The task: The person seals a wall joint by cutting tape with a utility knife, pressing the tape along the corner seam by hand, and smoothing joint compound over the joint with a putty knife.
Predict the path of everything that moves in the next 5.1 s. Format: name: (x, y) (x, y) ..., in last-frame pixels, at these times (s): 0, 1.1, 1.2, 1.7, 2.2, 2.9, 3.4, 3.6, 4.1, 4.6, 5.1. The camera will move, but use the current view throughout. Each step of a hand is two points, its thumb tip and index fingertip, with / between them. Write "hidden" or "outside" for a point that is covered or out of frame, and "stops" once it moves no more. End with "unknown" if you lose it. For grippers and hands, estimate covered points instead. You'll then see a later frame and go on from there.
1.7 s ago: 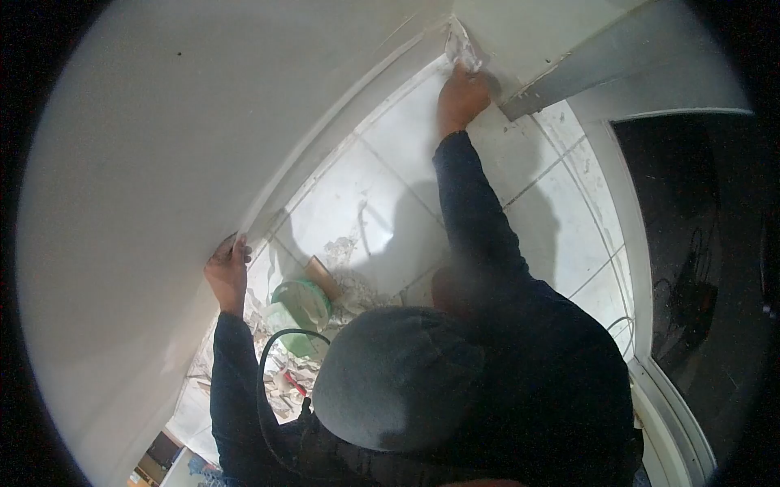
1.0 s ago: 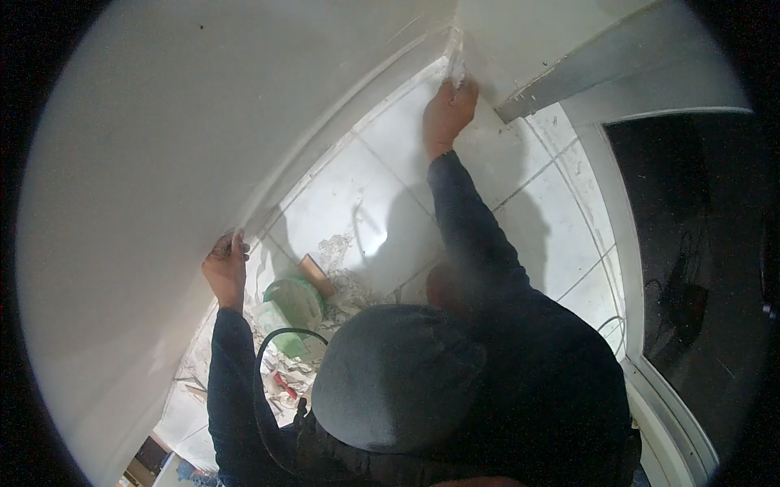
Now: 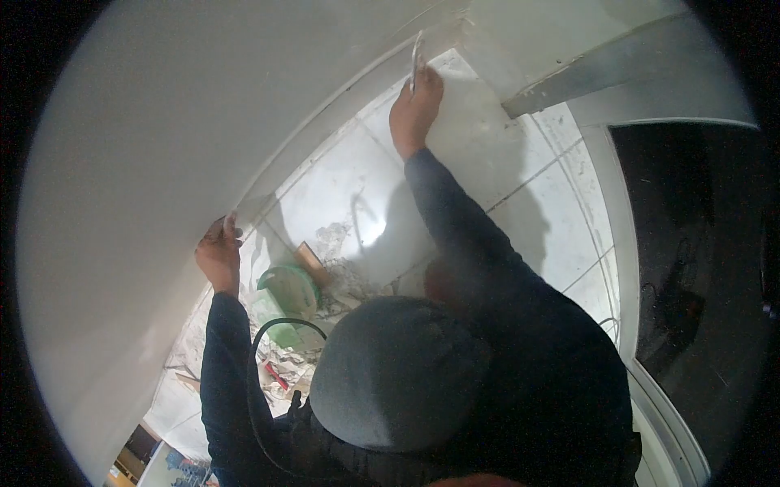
wide putty knife smeared with compound: (418, 58) (416, 72) (448, 72) (327, 144) (380, 71) (465, 53) (452, 54) (386, 74) (322, 274) (302, 303) (326, 277)
red utility knife: (275, 375) (275, 375) (275, 375) (275, 375) (275, 375) (275, 375) (275, 375) (275, 375) (275, 375) (275, 375) (274, 358)
long strip of white joint tape: (312, 117) (290, 133) (291, 136) (274, 161) (300, 139) (291, 155) (282, 168) (279, 174) (255, 248) (271, 236) (291, 223)
left hand: (231, 216)/(232, 217) (223, 221)/(227, 238) (222, 222)/(228, 239) (228, 227)/(232, 245) (231, 232)/(232, 244) (220, 287)/(223, 288) (212, 287)/(214, 286) (211, 286)/(213, 284) (219, 308)/(215, 301) (225, 339)/(218, 332) (283, 362)/(274, 357)
right hand: (405, 87)/(421, 61) (422, 79)/(425, 82) (441, 83)/(444, 86) (353, 158)/(347, 129) (371, 95)/(396, 67) (455, 80)/(464, 70) (442, 72)/(448, 59) (377, 106)/(389, 81) (328, 273)/(329, 261) (302, 278)/(295, 262) (335, 267)/(328, 257)

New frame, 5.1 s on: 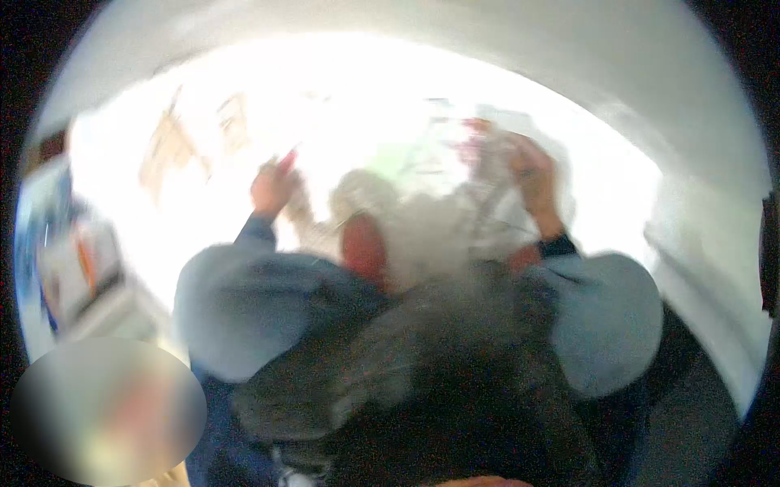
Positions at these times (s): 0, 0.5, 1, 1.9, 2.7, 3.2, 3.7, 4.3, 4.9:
wide putty knife smeared with compound: (481, 146) (465, 147) hidden hidden hidden hidden hidden hidden hidden
red utility knife: (284, 166) (299, 154) (450, 173) (598, 162) (594, 152) (595, 140) (589, 122) (602, 128) (589, 126)
long strip of white joint tape: (526, 90) (556, 107) (547, 92) (567, 89) (572, 85) (573, 85) (569, 75) (571, 75) (576, 78)
left hand: (293, 176)/(283, 166) (304, 168)/(281, 157) (465, 148)/(445, 137) (589, 114)/(585, 96) (594, 107)/(581, 100) (592, 104)/(581, 94) (588, 87)/(574, 74) stops
right hand: (510, 149)/(503, 137) (470, 144)/(454, 145) (463, 136)/(450, 137) (602, 156)/(597, 157) (595, 147)/(589, 145) (599, 136)/(593, 136) (591, 119)/(590, 120) (601, 122)/(600, 122) (590, 123)/(592, 122)

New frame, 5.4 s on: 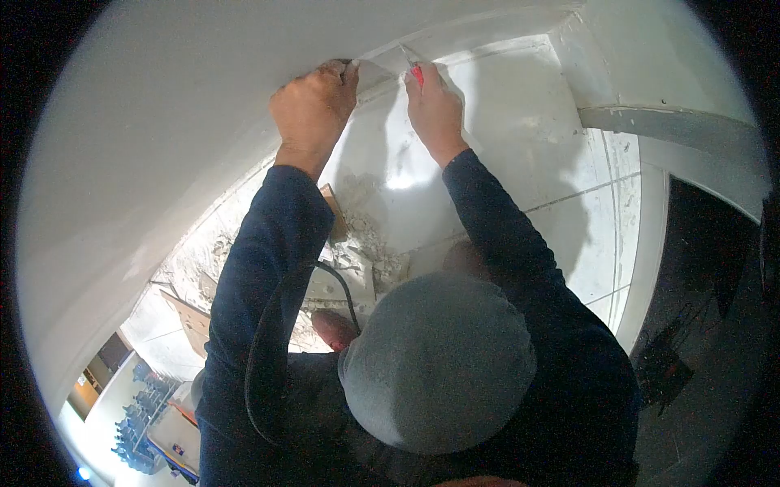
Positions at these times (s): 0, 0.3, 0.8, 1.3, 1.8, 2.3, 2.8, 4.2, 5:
red utility knife: (417, 74) (416, 72) (417, 72) (418, 74) (418, 76) (421, 77) (423, 99) (405, 42) (431, 72)
left hand: (356, 66)/(340, 72) (354, 66)/(340, 73) (354, 65)/(341, 70) (352, 65)/(342, 70) (354, 65)/(341, 72) (354, 65)/(340, 73) (354, 68)/(341, 72) (340, 83)/(345, 81) (344, 80)/(347, 79)
right hand: (406, 77)/(417, 71) (406, 73)/(417, 67) (407, 74)/(418, 66) (409, 76)/(420, 70) (411, 79)/(420, 74) (410, 79)/(422, 76) (412, 89)/(419, 92) (381, 24)/(394, 36) (409, 37)/(397, 73)

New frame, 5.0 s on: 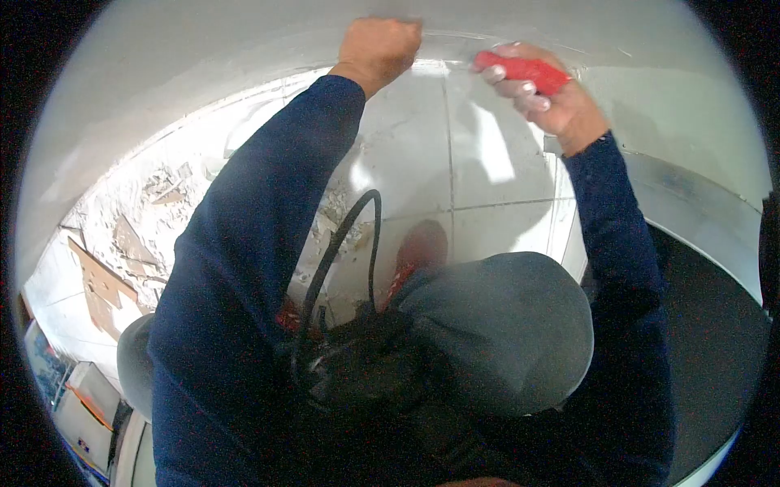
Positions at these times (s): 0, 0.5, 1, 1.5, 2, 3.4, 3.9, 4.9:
red utility knife: (517, 69) (501, 48) (521, 39) (501, 44) (498, 60) (463, 143) (435, 162) (435, 162)
long strip of white joint tape: (439, 34) (440, 35) (440, 35) (438, 36) (439, 36) (376, 59) (258, 106) (98, 297)
left hand: (404, 39)/(403, 40) (402, 40)/(403, 39) (402, 38)/(404, 37) (402, 38)/(403, 36) (402, 37)/(404, 35) (344, 55)/(333, 47) (235, 89)/(216, 104) (70, 339)/(76, 337)
right hand: (510, 39)/(477, 56) (492, 27)/(469, 48) (519, 19)/(494, 28) (495, 25)/(471, 39) (495, 37)/(480, 48) (462, 147)/(467, 131) (343, 81)/(334, 32) (68, 257)/(67, 236)

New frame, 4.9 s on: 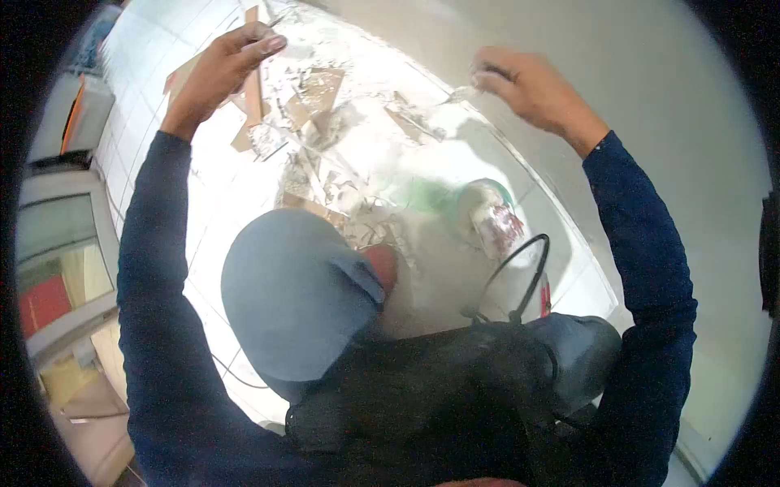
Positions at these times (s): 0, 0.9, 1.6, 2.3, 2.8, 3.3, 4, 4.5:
long strip of white joint tape: (408, 110) (414, 112) (585, 206) (629, 283) (629, 283) (628, 279) (622, 267) (621, 259)
left hand: (281, 45)/(273, 56) outside/(475, 21) (512, 148)/(497, 149) (618, 245)/(615, 237) (611, 247)/(607, 237) (612, 243)/(607, 230) (622, 255)/(615, 256) (620, 250)/(613, 251)
right hand: (474, 74)/(474, 64) (526, 16)/(499, 23) (631, 270)/(628, 262) (631, 323)/(628, 324) (638, 319)/(634, 321) (641, 318)/(638, 323) (596, 307)/(598, 306) (559, 303)/(561, 297)

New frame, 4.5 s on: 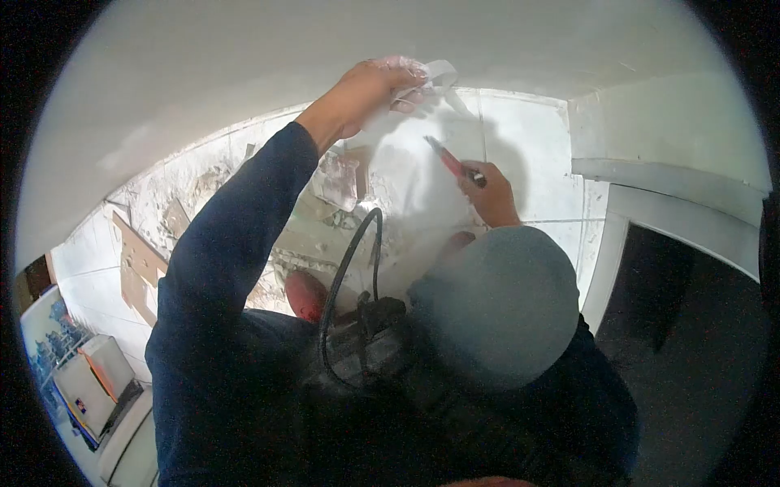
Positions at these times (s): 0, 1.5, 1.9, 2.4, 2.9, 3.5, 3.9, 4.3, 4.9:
red utility knife: (456, 166) (424, 125) (424, 137) (432, 121) (435, 161) (492, 115) (481, 124) (478, 135) (472, 141)
long strip of white joint tape: (439, 75) (400, 120) (402, 123) (424, 141) (415, 99) (449, 85) (443, 94) (438, 83) (446, 95)
left hand: (418, 72)/(422, 79) (423, 114)/(432, 115) (423, 117)/(434, 120) (437, 116)/(438, 113) (406, 85)/(411, 76) (433, 90)/(429, 81) (442, 91)/(451, 98) (437, 89)/(440, 91) (448, 98)/(443, 108)
right hand: (462, 177)/(465, 168) (429, 146)/(445, 135) (432, 151)/(435, 134) (437, 132)/(448, 129) (437, 176)/(439, 154) (490, 115)/(474, 78) (484, 127)/(466, 86) (480, 141)/(470, 93) (462, 133)/(452, 143)

